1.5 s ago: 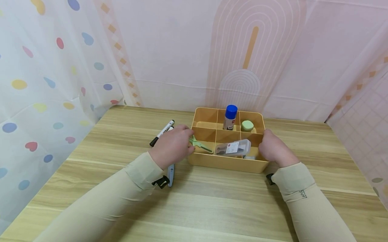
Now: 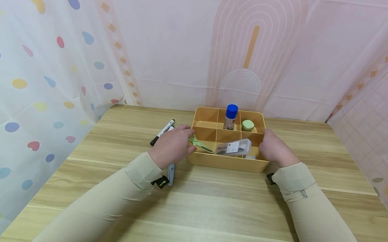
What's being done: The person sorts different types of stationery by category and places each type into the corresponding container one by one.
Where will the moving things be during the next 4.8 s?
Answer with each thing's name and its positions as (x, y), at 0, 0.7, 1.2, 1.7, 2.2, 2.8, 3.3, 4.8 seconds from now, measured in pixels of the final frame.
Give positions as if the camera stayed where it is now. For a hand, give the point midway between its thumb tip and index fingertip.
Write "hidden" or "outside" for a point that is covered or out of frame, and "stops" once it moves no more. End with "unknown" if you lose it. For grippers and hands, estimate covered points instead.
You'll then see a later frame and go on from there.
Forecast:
left hand: (187, 140) (186, 132) (177, 129) (172, 137) (171, 148) (170, 153) (170, 154) (166, 161)

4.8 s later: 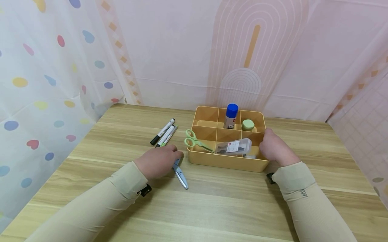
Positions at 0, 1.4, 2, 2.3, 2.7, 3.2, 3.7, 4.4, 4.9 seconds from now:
blue scissors: (177, 169) (182, 167) (184, 164) (183, 162) (182, 157) (184, 151) (186, 147) (189, 141) (191, 140)
left hand: (166, 161) (171, 162) (172, 157) (171, 156) (170, 151) (170, 144) (170, 139) (171, 135) (173, 134)

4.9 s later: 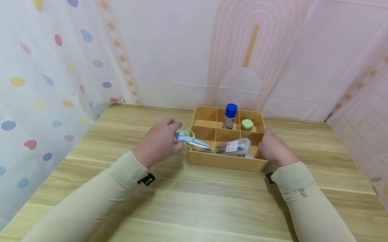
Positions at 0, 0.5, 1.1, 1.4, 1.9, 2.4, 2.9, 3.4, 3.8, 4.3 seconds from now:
blue scissors: (190, 140) (192, 140) (193, 141) (194, 141) (195, 142) stops
left hand: (172, 134) (175, 134) (177, 136) (179, 138) (180, 140) (182, 142) (184, 143) (185, 142) stops

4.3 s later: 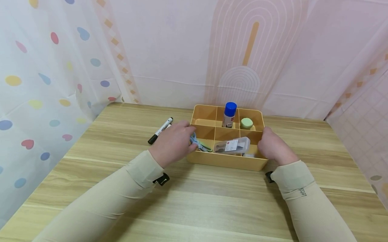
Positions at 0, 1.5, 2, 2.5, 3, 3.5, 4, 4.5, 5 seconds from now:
left hand: (186, 141) (167, 119) (159, 119) (155, 121) (154, 123) (154, 124) (154, 124) (154, 124) (153, 128)

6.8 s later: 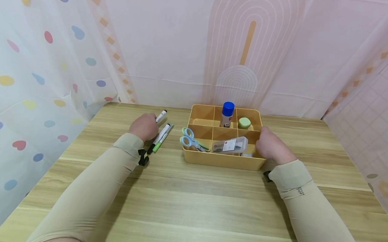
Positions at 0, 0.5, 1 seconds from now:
left hand: (147, 127) (151, 119) unknown

